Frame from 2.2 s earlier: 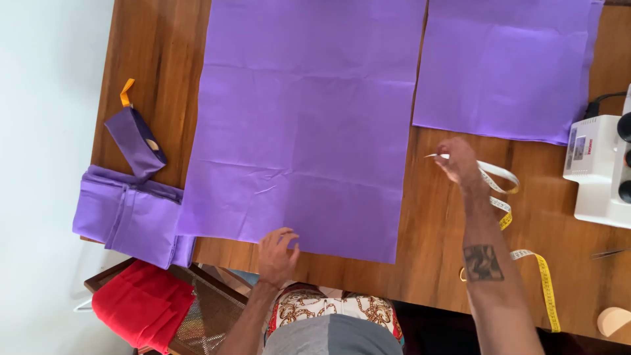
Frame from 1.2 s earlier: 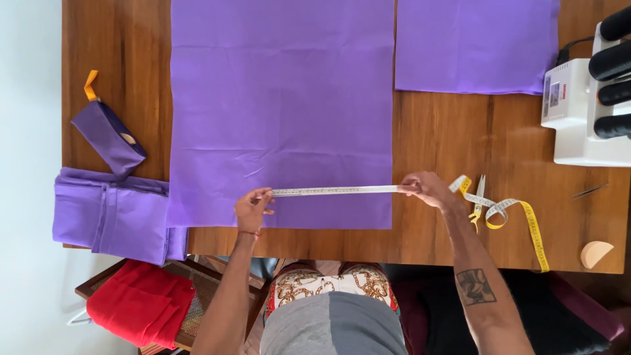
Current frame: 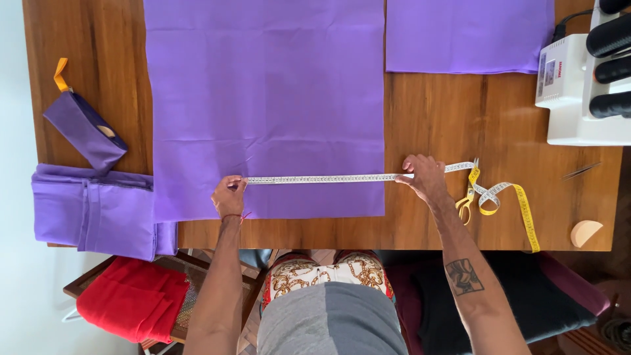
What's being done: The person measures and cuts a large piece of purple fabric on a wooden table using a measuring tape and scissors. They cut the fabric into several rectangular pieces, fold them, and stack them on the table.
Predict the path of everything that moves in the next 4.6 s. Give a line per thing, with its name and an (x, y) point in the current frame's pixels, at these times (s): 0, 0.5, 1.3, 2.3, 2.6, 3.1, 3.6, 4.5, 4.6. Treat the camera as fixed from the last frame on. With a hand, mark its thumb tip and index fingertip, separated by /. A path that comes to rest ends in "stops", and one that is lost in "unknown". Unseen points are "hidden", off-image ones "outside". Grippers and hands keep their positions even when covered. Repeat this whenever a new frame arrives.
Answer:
white and yellow measuring tape: (459, 167) (454, 168) (449, 168) (439, 169) stops
gold-handled scissors: (469, 196) (469, 196) (486, 212) (364, 273) (202, 296) (174, 278) (162, 269) (157, 260) (157, 258)
left hand: (246, 179)/(242, 177) (245, 179)/(239, 177) (243, 179)/(240, 179) (231, 187)/(240, 180) (224, 194)/(232, 187) (227, 224)/(220, 215) (236, 221)/(233, 220) stops
right hand: (394, 179)/(405, 169) (437, 175)/(450, 171) (456, 222)/(468, 220) (398, 256)/(393, 275) (288, 268)/(288, 279) (244, 265)/(243, 275) (238, 255)/(240, 265) stops

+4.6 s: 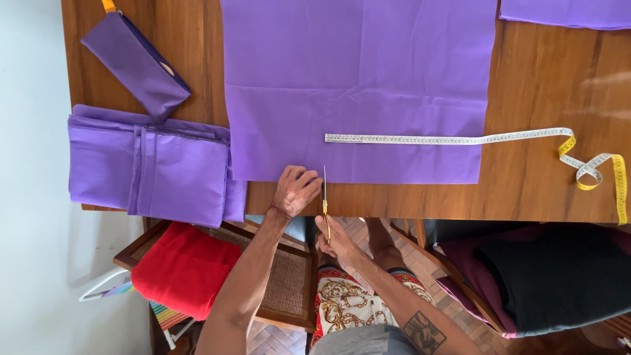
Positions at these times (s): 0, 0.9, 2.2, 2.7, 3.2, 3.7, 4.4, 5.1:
gold-handled scissors: (325, 205) (325, 194) (328, 176) (334, 177) (341, 181) (340, 174) (339, 151) (338, 131)
large purple fabric sheet: (353, 35) (353, 35) (359, 33) (362, 35) (364, 40) stops
left hand: (321, 181)/(319, 183) (321, 181)/(319, 182) (321, 182)/(317, 185) (330, 198)/(328, 188) (343, 211)/(336, 194) (344, 211)/(338, 194) (347, 208)/(339, 194) (347, 207)/(343, 189)
right hand: (319, 218)/(316, 230) (318, 205)/(316, 215) (320, 182)/(316, 194) (323, 182)/(319, 202) (333, 188)/(332, 203) (332, 184)/(329, 197) (332, 160)/(329, 174) (331, 140)/(329, 156)

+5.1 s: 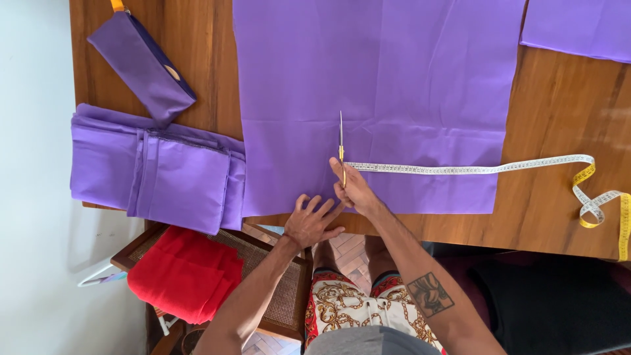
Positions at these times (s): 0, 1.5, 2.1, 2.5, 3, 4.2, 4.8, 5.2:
gold-handled scissors: (341, 151) (341, 102) (342, 84) (343, 70) (343, 52) (342, 4) outside (368, 82)
right hand: (333, 159)/(329, 174) (333, 107)/(334, 126) (333, 88)/(335, 109) (335, 73)/(338, 96) (335, 55)/(337, 80) (330, 5)/(343, 36) outside/(344, 15) (362, 96)/(358, 115)

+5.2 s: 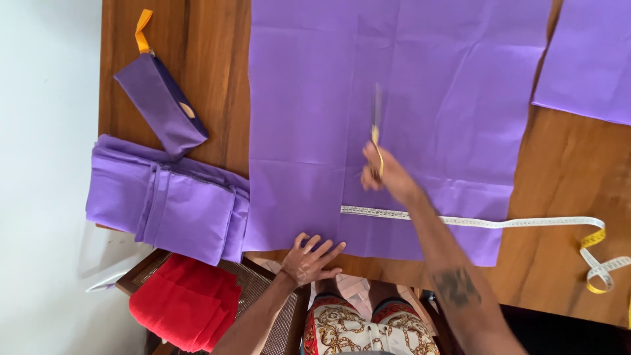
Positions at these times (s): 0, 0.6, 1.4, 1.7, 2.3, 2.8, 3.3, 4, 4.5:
gold-handled scissors: (376, 132) (479, 250) (475, 258) (412, 184) (359, 123) (353, 107) (353, 98) (352, 86) (352, 67)
large purple fabric sheet: (390, 105) (417, 97) (387, 140) (387, 127) stops
left hand: (342, 266)/(343, 244) (327, 238)/(317, 219) (361, 251)/(351, 235) (362, 173)/(355, 150) (357, 151)/(344, 116) (360, 158)/(344, 117) (362, 154)/(344, 115) (364, 150)/(344, 117) (364, 149)/(344, 116)
right hand: (368, 146)/(364, 161) (453, 256)/(468, 255) (460, 274)/(455, 277) (414, 192)/(400, 210) (358, 125)/(354, 150) (344, 108)/(340, 133) (344, 106)/(337, 120) (345, 91)/(338, 109) (343, 72)/(343, 96)

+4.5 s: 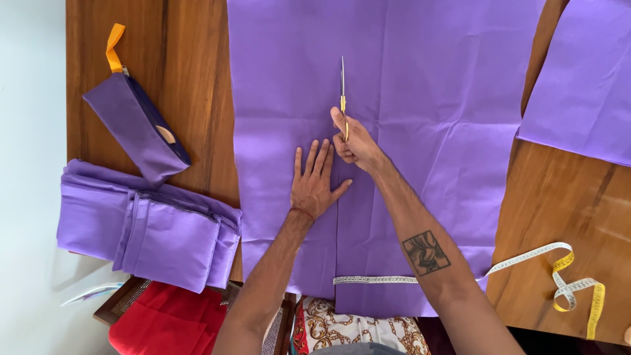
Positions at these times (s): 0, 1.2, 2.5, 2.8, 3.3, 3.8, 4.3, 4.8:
gold-handled scissors: (343, 102) (344, 55) (345, 6) outside (371, 25) (411, 175) (404, 221) (401, 231)
narrow purple fabric strip: hidden hidden hidden hidden (288, 135) (262, 100) (250, 73) (217, 44)
left hand: (352, 180)/(333, 147) (352, 180)/(334, 147) (352, 180)/(332, 146) (352, 180)/(331, 146) (351, 180)/(331, 147) (323, 106)/(305, 76) (290, 94)/(275, 76) (275, 122)/(256, 90)
right hand: (334, 108)/(333, 128) (335, 59)/(335, 82) (333, 6)/(341, 39) outside/(339, 25) (365, 37)/(357, 56) (400, 188)/(401, 202) (394, 235)/(395, 250) (390, 247)/(391, 260)

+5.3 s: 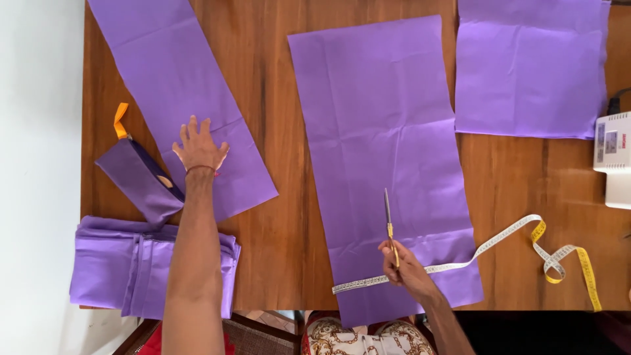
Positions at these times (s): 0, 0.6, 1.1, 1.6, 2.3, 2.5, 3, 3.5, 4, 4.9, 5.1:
white and yellow measuring tape: (519, 224) (519, 224) (519, 224) (572, 221) (575, 222) (554, 202) (559, 193) (557, 209) (557, 209) (549, 212) (548, 212)
gold-handled scissors: (389, 230) (475, 230) (459, 247) (515, 225) (524, 215) (492, 196) (481, 178) (511, 202) (529, 212) (576, 232) (566, 222)
large purple fabric sheet: (386, 166) (378, 166) (376, 166) (402, 194) (403, 199) (367, 194) (342, 194) (350, 191) (372, 193) stops
left hand: (224, 146)/(207, 122) (365, 228)/(362, 189) (365, 233)/(363, 198) (330, 162)/(325, 153) (296, 140)/(280, 144) (244, 151)/(223, 146) (192, 187)/(174, 175) (378, 263)/(395, 232) (413, 267)/(419, 231) (396, 233)/(396, 227) (401, 236)/(402, 231)
right hand: (387, 250)/(378, 252) (463, 242)/(454, 239) (444, 262)/(455, 258) (498, 242)/(513, 240) (515, 231)/(526, 234) (482, 213)/(491, 210) (479, 194)/(487, 186) (504, 220)/(516, 215) (516, 223)/(525, 229) (542, 234)/(560, 241) (534, 227)/(556, 232)

